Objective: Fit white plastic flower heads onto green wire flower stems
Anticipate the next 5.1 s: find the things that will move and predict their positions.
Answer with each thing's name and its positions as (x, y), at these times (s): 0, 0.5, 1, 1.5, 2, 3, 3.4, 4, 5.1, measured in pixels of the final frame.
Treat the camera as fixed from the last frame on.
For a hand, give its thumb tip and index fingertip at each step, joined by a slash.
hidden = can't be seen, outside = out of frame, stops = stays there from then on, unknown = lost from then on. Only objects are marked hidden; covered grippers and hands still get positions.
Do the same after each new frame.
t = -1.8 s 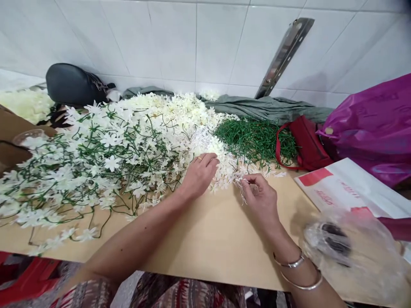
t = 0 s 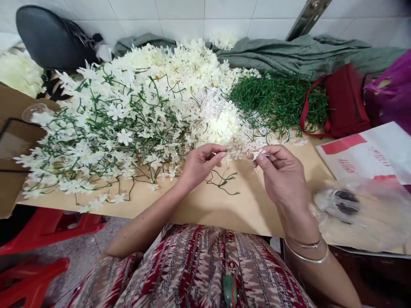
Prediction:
green wire flower stem: (217, 174) (223, 178) (224, 177) (225, 178) (226, 178) (226, 176) (227, 177) (207, 177) (210, 186)
white plastic flower head: (258, 156) (240, 161) (239, 162) (234, 164) (236, 162) (233, 163) (231, 162) (215, 159) (223, 174)
left hand: (226, 154)/(227, 153) (231, 162)/(231, 162) (235, 162)/(232, 166) (232, 164)/(230, 168) (233, 163)/(232, 166) (230, 163)/(230, 167) (232, 162)/(230, 168) (214, 155)/(212, 158) (226, 162)/(233, 157)
right hand: (255, 156)/(259, 155) (237, 161)/(239, 162) (236, 162)/(238, 165) (230, 163)/(234, 167) (232, 162)/(236, 163) (229, 162)/(232, 165) (229, 160)/(233, 164) (223, 188)/(216, 183) (232, 159)/(230, 161)

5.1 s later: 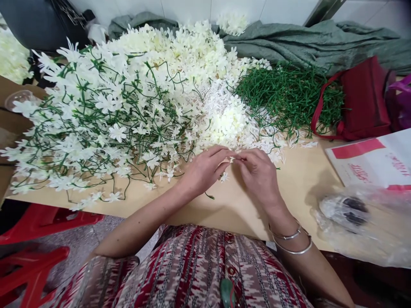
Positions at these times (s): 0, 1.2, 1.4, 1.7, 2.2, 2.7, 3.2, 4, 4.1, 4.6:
green wire flower stem: (209, 195) (209, 195) (209, 195) (209, 195) (209, 195) (209, 195) (213, 184) (222, 172) (211, 180) (211, 180)
white plastic flower head: (224, 177) (224, 177) (224, 177) (224, 177) (224, 177) (224, 177) (224, 177) (218, 203) (217, 207) (222, 194)
white plastic flower head: (231, 159) (231, 155) (233, 156) (236, 156) (237, 155) (240, 158) (251, 156) (257, 156) (247, 162) (234, 166)
left hand: (228, 163)/(235, 159) (233, 154)/(226, 157) (237, 158)/(230, 160) (238, 156)/(233, 159) (237, 158)/(235, 160) (236, 160)/(239, 160) (217, 197)/(218, 189) (218, 175)/(223, 176) (219, 168)/(225, 168) (220, 167)/(224, 166)
right hand: (234, 160)/(232, 162) (238, 160)/(244, 159) (236, 162)/(240, 165) (238, 160)/(241, 168) (237, 160)/(245, 167) (239, 159)/(240, 154) (248, 157)/(254, 161) (253, 157)/(255, 157) (245, 162)/(247, 162) (231, 168)/(233, 168)

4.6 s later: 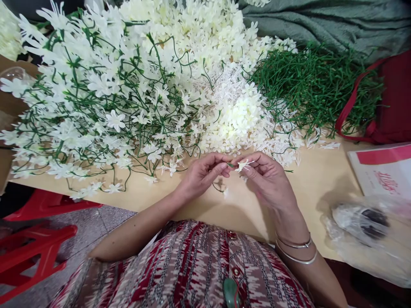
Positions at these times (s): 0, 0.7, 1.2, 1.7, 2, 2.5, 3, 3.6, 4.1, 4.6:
green wire flower stem: (217, 180) (213, 184) (215, 186) (215, 189) (215, 187) (218, 189) (217, 184) hidden hidden hidden
white plastic flower head: (227, 193) (222, 200) (227, 198) (234, 202) (238, 199) (238, 195) (236, 197) hidden hidden hidden
white plastic flower head: (243, 165) (237, 168) (239, 170) (236, 171) (233, 170) (236, 169) (235, 170) hidden hidden hidden
left hand: (228, 165)/(231, 163) (230, 170)/(230, 168) (232, 172)/(232, 172) (232, 173)/(231, 175) (232, 171)/(231, 175) (231, 170)/(231, 172) (231, 172)/(232, 175) (177, 133)/(144, 94) (244, 177)/(250, 170) (244, 172)/(245, 169)
right hand: (240, 168)/(242, 167) (234, 171)/(238, 171) (234, 172)/(239, 172) (231, 171)/(236, 174) (229, 170)/(235, 173) (236, 171)/(236, 165) (231, 170)/(237, 172) (256, 155)/(258, 155) (261, 151)/(261, 151) (271, 144)/(270, 148)

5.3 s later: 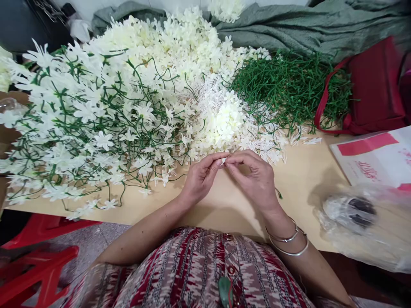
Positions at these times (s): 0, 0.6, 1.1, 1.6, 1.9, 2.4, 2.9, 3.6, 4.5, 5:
green wire flower stem: (279, 193) (279, 193) (279, 193) (279, 193) (279, 193) (279, 193) (279, 193) (243, 172) (228, 178) (226, 169)
white plastic flower head: (223, 161) (225, 158) (228, 160) (223, 158) (224, 156) (226, 160) (279, 141) (295, 144) (277, 139) (248, 154)
left hand: (222, 164)/(229, 156) (222, 164)/(231, 151) (224, 168)/(236, 155) (218, 165)/(222, 156) (221, 164)/(223, 160) (223, 167)/(224, 165) (222, 166)/(226, 163) (234, 186)/(242, 179) (232, 172)/(233, 168) (233, 155)/(232, 157)
right hand: (228, 163)/(226, 167) (229, 161)/(238, 153) (227, 164)/(235, 155) (225, 160)/(226, 159) (228, 159)/(228, 161) (228, 164)/(228, 166) (275, 143)/(287, 147) (287, 145)/(301, 148) (275, 139)/(281, 139) (250, 155)/(252, 153)

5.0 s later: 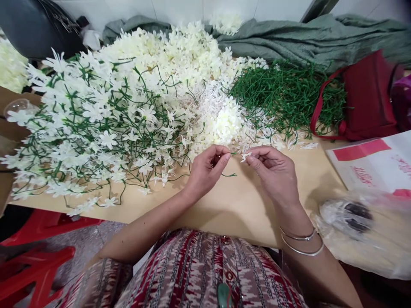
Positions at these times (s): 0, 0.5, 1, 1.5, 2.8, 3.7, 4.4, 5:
green wire flower stem: (223, 170) (224, 178) (221, 178) (221, 177) (223, 176) (222, 171) (224, 178) (217, 180)
white plastic flower head: (245, 157) (243, 163) (238, 162) (238, 163) (236, 160) (234, 162) (236, 171) (235, 171)
left hand: (230, 157)/(229, 159) (234, 163)/(232, 165) (234, 164)/(230, 166) (234, 164)/(230, 168) (234, 163)/(231, 167) (234, 163)/(230, 169) (231, 174)/(232, 176) (228, 167)/(232, 160)
right hand: (246, 157)/(248, 156) (242, 162)/(243, 162) (239, 162)/(242, 162) (236, 163)/(239, 164) (234, 162)/(236, 159) (232, 162)/(237, 165) (252, 151)/(256, 151) (250, 150)/(247, 152)

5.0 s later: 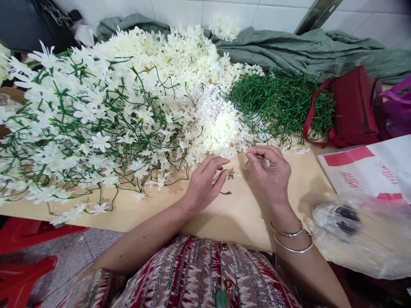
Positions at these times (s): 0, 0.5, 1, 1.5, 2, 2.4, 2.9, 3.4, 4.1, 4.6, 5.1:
green wire flower stem: (222, 187) (222, 187) (222, 187) (222, 187) (222, 187) (222, 187) (222, 187) (222, 187) (222, 187) (229, 187) (231, 187)
white plastic flower head: (234, 175) (234, 175) (234, 175) (234, 175) (234, 175) (234, 175) (234, 175) (234, 175) (234, 175) (234, 175) (243, 186)
white plastic flower head: hidden hidden (229, 161) (224, 158) (221, 157) (227, 158) (230, 159) (231, 158) (235, 161) (253, 156) (265, 156)
left hand: (227, 171)/(231, 164) (222, 164)/(223, 164) (228, 168)/(228, 160) (223, 161)/(222, 161) (222, 158)/(219, 158) (225, 163)/(224, 159) (227, 163)/(229, 159) (225, 166)/(233, 160) (228, 170)/(233, 165) (230, 185)/(233, 182) (235, 194)/(234, 193)
right hand: (248, 155)/(246, 157) (238, 160)/(231, 159) (240, 160)/(240, 162) (238, 159)/(233, 158) (239, 157)/(237, 159) (233, 163)/(230, 165) (233, 163)/(233, 166) (231, 164)/(238, 147) (236, 164)/(239, 165) (250, 158)/(255, 159) (261, 157)/(264, 156)

